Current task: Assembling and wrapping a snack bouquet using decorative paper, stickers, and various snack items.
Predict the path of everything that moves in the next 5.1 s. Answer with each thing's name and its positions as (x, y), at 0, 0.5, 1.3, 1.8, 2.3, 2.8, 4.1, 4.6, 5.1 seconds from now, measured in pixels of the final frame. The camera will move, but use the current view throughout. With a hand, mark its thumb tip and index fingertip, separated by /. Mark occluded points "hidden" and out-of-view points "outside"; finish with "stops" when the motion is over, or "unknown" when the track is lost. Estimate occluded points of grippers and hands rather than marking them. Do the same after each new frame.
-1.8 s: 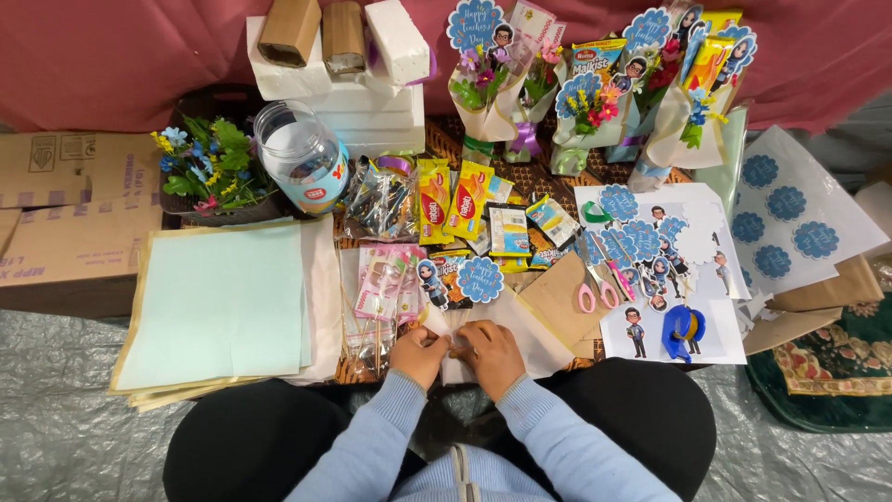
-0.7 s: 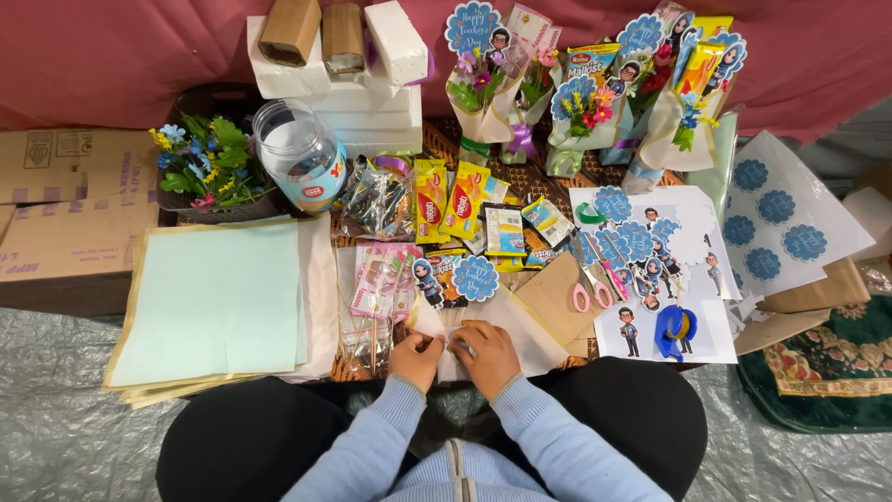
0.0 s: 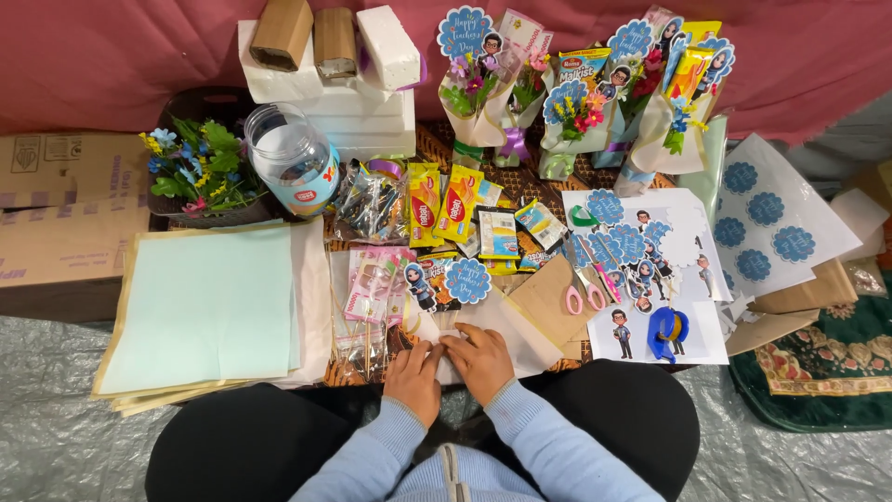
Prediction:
snack bouquet with gold-edged white wrapping paper: (456, 312) (455, 315) (453, 314) (450, 314) (457, 300) (453, 296) (439, 275) (429, 273) (470, 293)
left hand: (430, 379)/(435, 344) (433, 339)/(383, 307) (437, 361)/(414, 350) (440, 355)/(423, 349) (443, 355)/(437, 353) (434, 363)/(428, 332) (426, 335)/(423, 321) (416, 333)/(404, 310) (446, 354)/(439, 332)
right hand: (450, 353)/(444, 338) (452, 358)/(447, 346) (447, 382)/(442, 344) (451, 373)/(442, 343) (454, 367)/(444, 344) (456, 373)/(440, 357) (439, 345)/(437, 308) (469, 336)/(487, 307) (448, 347)/(472, 339)

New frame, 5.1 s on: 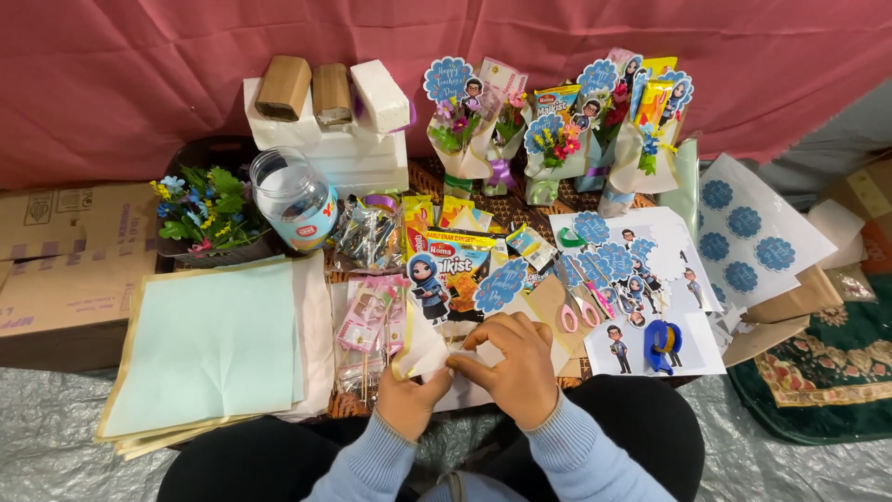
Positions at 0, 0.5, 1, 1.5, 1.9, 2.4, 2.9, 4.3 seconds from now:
snack bouquet with gold-edged white wrapping paper: (467, 314) (467, 307) (478, 293) (439, 269) (601, 248) (712, 289) (725, 303) (726, 307)
blue tape dispenser: (661, 344) (661, 344) (661, 344) (661, 344) (674, 352) (664, 361) hidden (670, 365)
left hand: (447, 375)/(439, 355) (447, 368)/(440, 345) (459, 346)/(450, 329) (437, 332)/(427, 314) (578, 301)/(571, 283) (679, 325)/(675, 316) (689, 331)/(685, 321) (701, 340)/(683, 317)
right hand: (448, 365)/(470, 356) (458, 357)/(476, 346) (527, 344)/(556, 324) (771, 350)/(772, 342) (658, 361)/(691, 356) (659, 372)/(669, 376) (668, 368)/(677, 360) (684, 381)/(684, 390)

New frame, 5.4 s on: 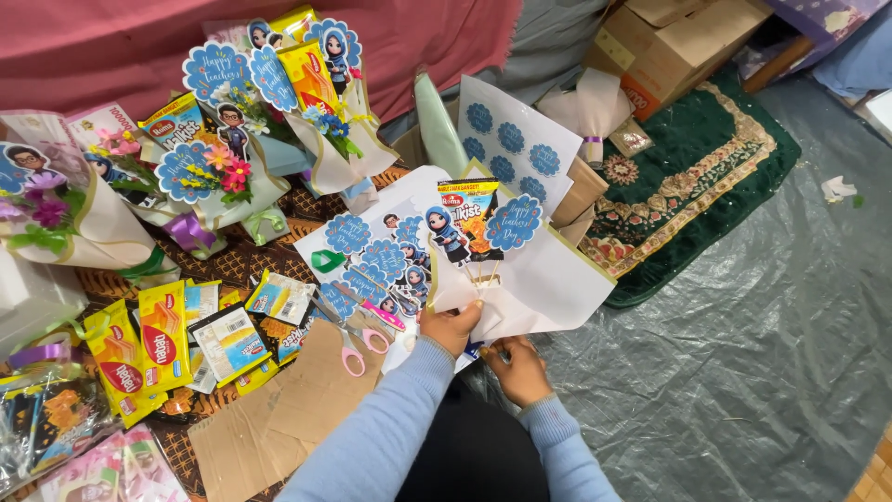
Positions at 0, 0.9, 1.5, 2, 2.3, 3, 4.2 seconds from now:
snack bouquet with gold-edged white wrapping paper: (498, 258) (494, 260) (496, 287) (362, 371) (269, 416) outside outside
blue tape dispenser: (474, 349) hidden hidden hidden outside stops
left hand: (484, 311)/(463, 290) (473, 313)/(468, 297) (474, 346)/(471, 330) (350, 463)/(347, 433) outside/(259, 484) outside outside
right hand: (487, 353)/(491, 358) (501, 361)/(500, 367) (571, 448)/(600, 416) (384, 495)/(418, 471) outside outside outside

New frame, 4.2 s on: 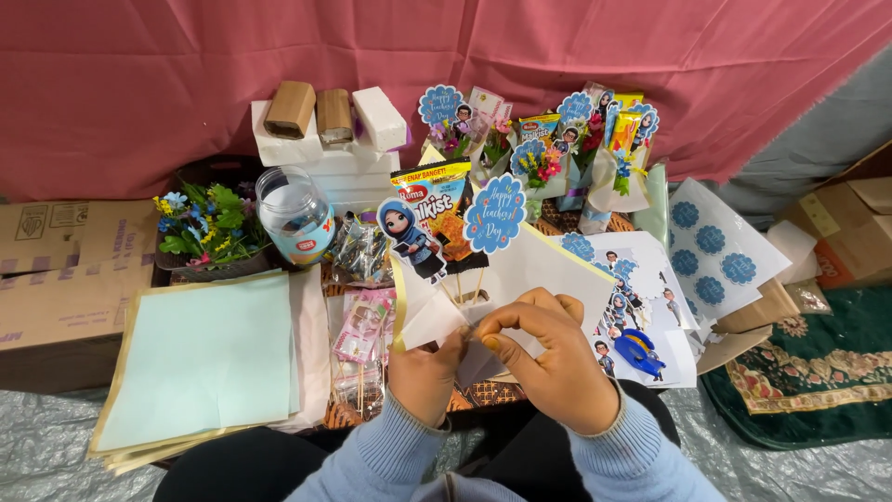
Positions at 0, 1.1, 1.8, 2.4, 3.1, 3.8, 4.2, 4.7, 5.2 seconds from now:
snack bouquet with gold-edged white wrapping paper: (474, 269) (488, 279) (479, 277) (473, 273) (473, 271) (474, 278) (473, 277) (466, 276) (460, 283)
left hand: (460, 335)/(456, 319) (464, 354)/(469, 344) (462, 351)/(456, 329) (462, 352)/(454, 332) (462, 356)/(457, 330) (456, 360)/(453, 332) (460, 357)/(446, 326) (454, 353)/(434, 320) (442, 356)/(443, 344)
right hand: (481, 346)/(480, 340) (492, 357)/(490, 350) (483, 357)/(485, 353) (472, 348)/(483, 347) (471, 350)/(483, 345) (472, 347)/(488, 347) (481, 352)/(483, 350) (480, 344)/(497, 330) (484, 334)/(527, 322)

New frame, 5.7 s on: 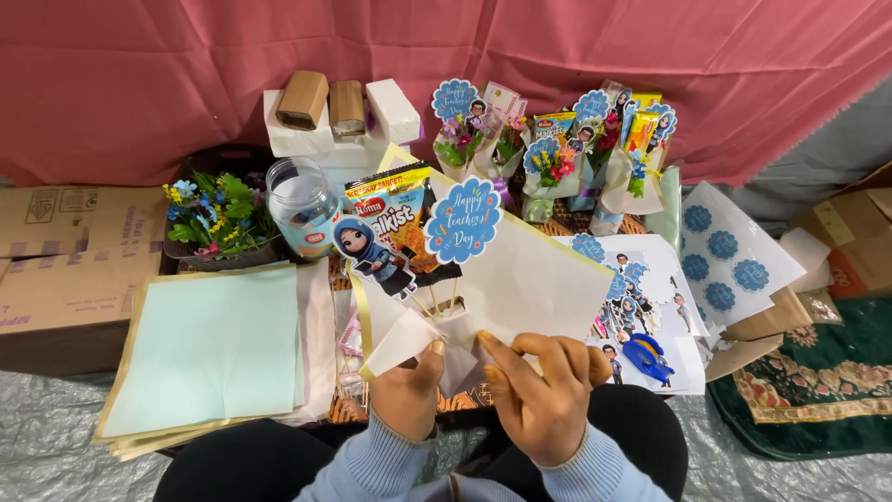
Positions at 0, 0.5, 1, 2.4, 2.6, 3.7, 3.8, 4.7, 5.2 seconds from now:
snack bouquet with gold-edged white wrapping paper: (453, 279) (425, 278) (436, 279) (465, 286) (461, 289) (452, 295) (435, 293) (397, 289) (410, 295)
left hand: (437, 350)/(433, 335) (426, 348)/(420, 328) (437, 348)/(424, 329) (453, 367)/(448, 350) (461, 358)/(459, 356) (453, 375)/(448, 367) (439, 375)/(434, 357) (404, 361)/(394, 342) (404, 369)/(400, 345)
right hand: (486, 363)/(486, 338) (466, 374)/(518, 323) (451, 381)/(452, 353) (474, 376)/(473, 345) (469, 379)/(471, 350) (464, 382)/(467, 359) (473, 386)/(487, 334) (478, 364)/(506, 321) (448, 383)/(459, 358)

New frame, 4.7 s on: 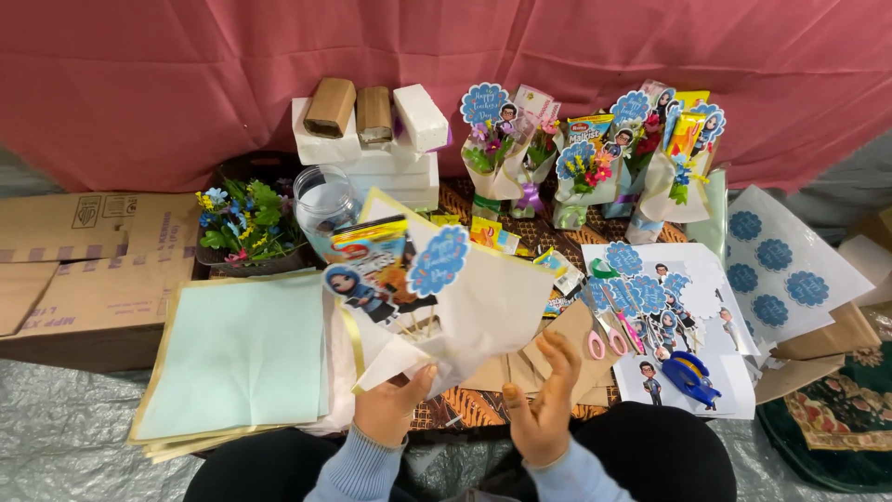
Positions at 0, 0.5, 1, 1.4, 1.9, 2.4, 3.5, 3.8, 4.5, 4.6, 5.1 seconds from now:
snack bouquet with gold-edged white wrapping paper: (425, 300) (438, 307) (434, 312) (396, 308) (405, 311) (412, 319) (429, 315) (430, 318) (440, 327) (439, 328) (429, 325)
left hand: (432, 375)/(422, 354) (431, 382)/(427, 357) (426, 382)/(423, 364) (419, 377)/(415, 358) (431, 386)/(426, 363) (434, 391)/(433, 357) (447, 387)/(432, 363) (450, 390)/(447, 382) (455, 398)/(449, 374) (458, 401)/(441, 362) (457, 398)/(437, 361)
right hand: (509, 383)/(539, 338) (477, 402)/(489, 375) (520, 369)/(546, 369) (466, 405)/(472, 361) (465, 394)/(460, 371) (470, 378)/(474, 359) (476, 376)/(477, 366) (474, 380)/(478, 373) (492, 382)/(505, 351) (501, 370)/(492, 365) (469, 380)/(482, 360)

